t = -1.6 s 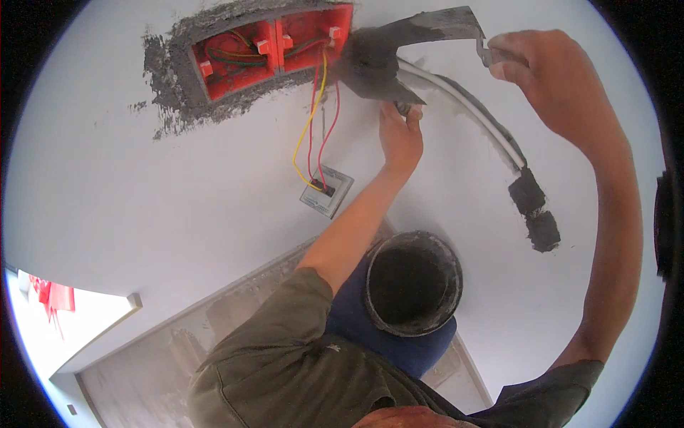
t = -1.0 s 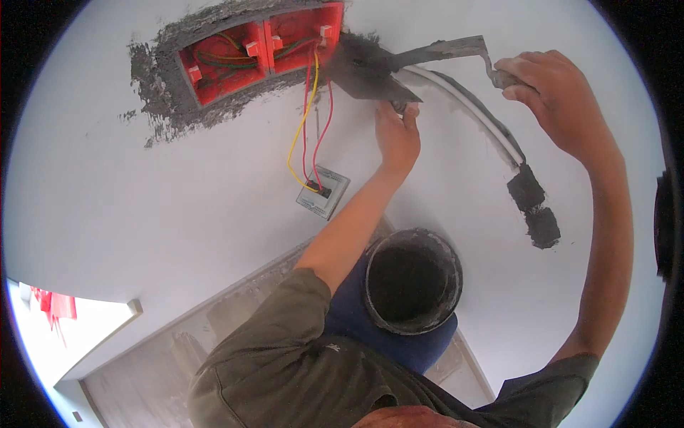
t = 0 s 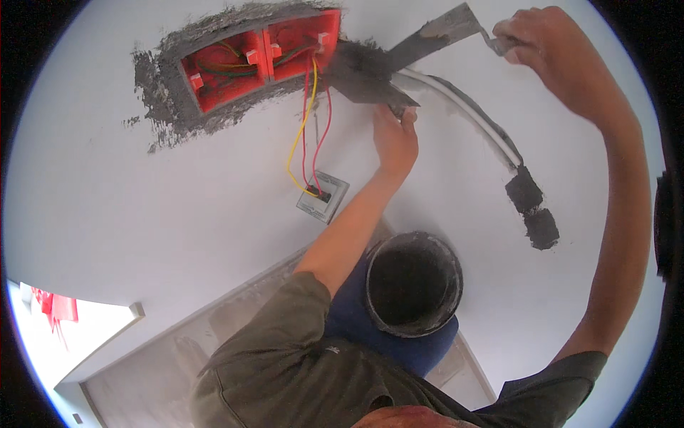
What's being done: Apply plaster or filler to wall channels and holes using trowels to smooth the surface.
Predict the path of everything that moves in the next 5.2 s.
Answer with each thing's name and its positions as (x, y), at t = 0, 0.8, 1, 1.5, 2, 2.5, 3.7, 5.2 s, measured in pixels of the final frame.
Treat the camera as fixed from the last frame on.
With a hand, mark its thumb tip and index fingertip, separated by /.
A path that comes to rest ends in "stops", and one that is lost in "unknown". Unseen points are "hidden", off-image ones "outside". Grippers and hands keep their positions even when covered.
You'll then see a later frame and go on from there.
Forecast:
narrow metal trowel with mortar-stained blade: (438, 34) (429, 56) (426, 67) (425, 49) (407, 14) (426, 24) (406, 14) (416, 19)
right hand: (515, 51)/(510, 37) (501, 113)/(496, 82) (481, 134)/(476, 100) (487, 102)/(485, 78) (489, 14)/(517, 29) (499, 39)/(509, 37) (482, 12)/(498, 22) (492, 39)/(487, 18)

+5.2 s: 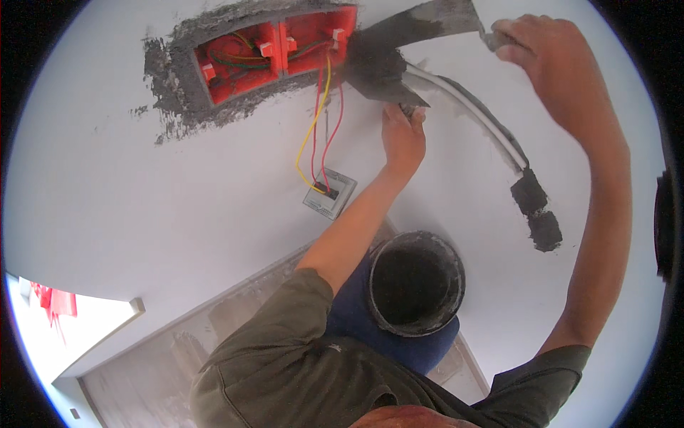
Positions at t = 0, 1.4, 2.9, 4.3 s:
narrow metal trowel with mortar-stained blade: (436, 21) (452, 22) (448, 31) (444, 72)
wide dark rectangular trowel with wooden handle: (385, 88) (383, 89) (380, 87) (376, 99)
right hand: (510, 46)/(506, 25) (521, 51)/(532, 44) (525, 44)/(535, 56) (488, 120)/(484, 115)

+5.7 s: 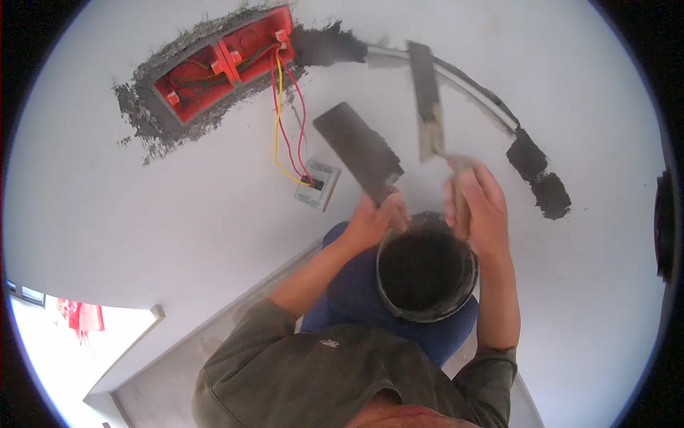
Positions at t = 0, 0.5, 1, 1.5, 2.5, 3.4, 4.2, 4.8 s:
narrow metal trowel with mortar-stained blade: (429, 110) (348, 90) (327, 101) (358, 103) (395, 71) (419, 167) (406, 90) (396, 78)
wide dark rectangular trowel with wooden handle: (361, 153) (274, 217) (273, 229) (280, 221) (301, 212) (382, 156) (367, 170) (385, 138)
left hand: (398, 196)/(398, 203) (323, 255)/(331, 264) (321, 268)/(330, 271) (328, 265)/(335, 263) (341, 258)/(346, 260) (385, 197)/(389, 203) (391, 214)/(389, 218) (403, 177)/(403, 177)
right hand: (466, 171)/(449, 165) (372, 134)/(369, 142) (336, 157)/(336, 151) (384, 159)/(392, 145) (440, 115)/(445, 93) (462, 197)/(454, 199) (438, 159)/(439, 130) (435, 145)/(422, 109)

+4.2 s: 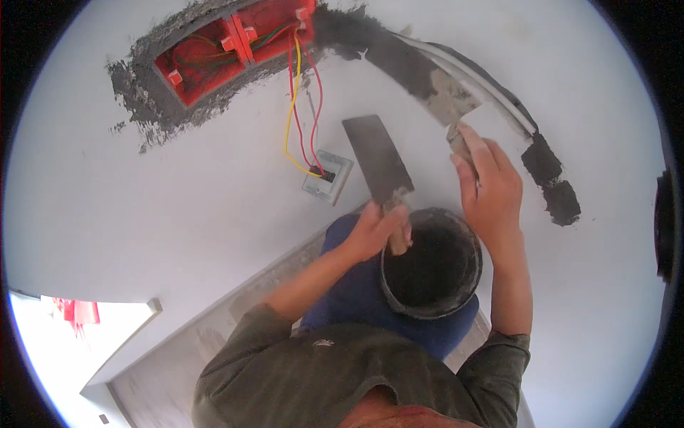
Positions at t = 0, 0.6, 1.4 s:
narrow metal trowel with mortar-stained blade: (430, 83) (424, 70) (420, 110)
wide dark rectangular trowel with wooden handle: (379, 163) (400, 131) (382, 138)
left hand: (403, 209)/(400, 213) (418, 172)/(417, 172) (406, 181)/(404, 182)
right hand: (458, 157)/(462, 127) (460, 144)/(450, 105) (458, 189)/(452, 150)

